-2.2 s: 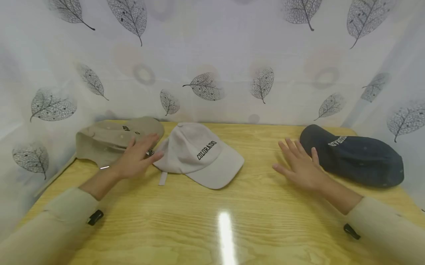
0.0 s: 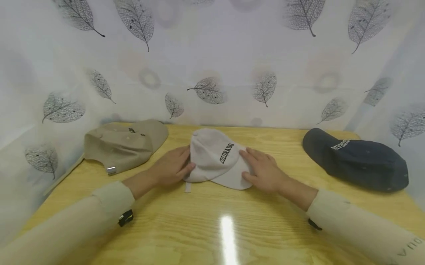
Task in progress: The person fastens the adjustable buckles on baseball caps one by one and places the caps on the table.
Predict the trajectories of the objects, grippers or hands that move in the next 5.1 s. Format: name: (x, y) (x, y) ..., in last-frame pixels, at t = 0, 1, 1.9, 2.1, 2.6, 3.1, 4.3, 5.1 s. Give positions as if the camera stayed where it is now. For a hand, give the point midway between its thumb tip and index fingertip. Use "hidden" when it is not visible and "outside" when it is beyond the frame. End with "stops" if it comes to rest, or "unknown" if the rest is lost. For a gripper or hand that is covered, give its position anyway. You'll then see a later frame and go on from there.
white Colorado baseball cap: (218, 158) (228, 159) (230, 160) (230, 160) (231, 160) (233, 158) (239, 150) (236, 155)
left hand: (193, 154) (203, 169) (202, 167) (201, 166) (201, 167) (203, 167) (207, 174) (207, 186)
right hand: (242, 161) (247, 168) (255, 165) (255, 166) (244, 175) (228, 193) (246, 177) (239, 197)

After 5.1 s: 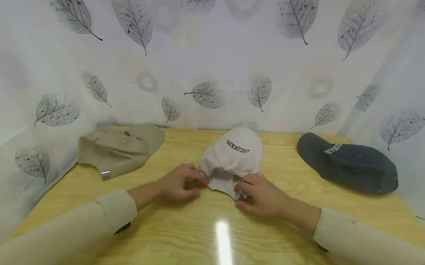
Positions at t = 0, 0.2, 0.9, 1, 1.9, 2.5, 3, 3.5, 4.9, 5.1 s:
white Colorado baseball cap: (232, 158) (232, 158) (232, 157) (232, 156) (230, 151) (227, 150) (229, 152) (230, 154) (230, 157) (229, 158)
left hand: (203, 190) (201, 178) (201, 178) (201, 178) (204, 188) (223, 191) (221, 195) (215, 191) (215, 195) (214, 197)
right hand: (235, 200) (235, 200) (238, 197) (238, 196) (233, 179) (229, 178) (236, 180) (241, 181) (235, 190) (232, 191)

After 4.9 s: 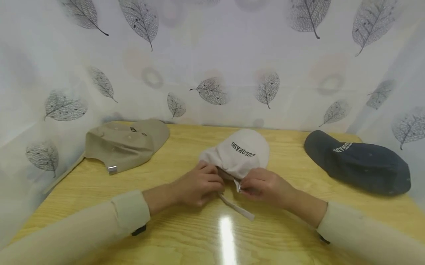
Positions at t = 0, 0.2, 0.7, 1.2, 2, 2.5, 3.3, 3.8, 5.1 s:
left hand: (220, 192) (219, 195) (213, 197) (203, 181) (216, 195) (213, 194) (217, 193) (220, 194) (221, 195)
right hand: (241, 189) (238, 189) (239, 191) (236, 197) (239, 197) (238, 194) stops

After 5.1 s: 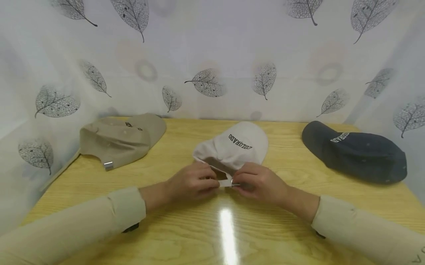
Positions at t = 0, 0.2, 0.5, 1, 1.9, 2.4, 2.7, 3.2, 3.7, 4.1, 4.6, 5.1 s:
right hand: (233, 186) (233, 186) (232, 186) (232, 183) (231, 187) (231, 187) (230, 190) (229, 190) (227, 187) (227, 189) stops

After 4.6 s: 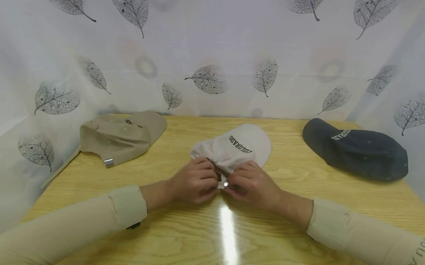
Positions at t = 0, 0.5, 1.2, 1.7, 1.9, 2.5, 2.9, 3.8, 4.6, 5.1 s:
left hand: (216, 189) (218, 188) (217, 184) (215, 180) (215, 179) (218, 182) (219, 183) (218, 180) stops
right hand: (227, 188) (226, 190) (228, 185) (228, 180) (228, 180) (228, 184) (227, 183) (226, 179) stops

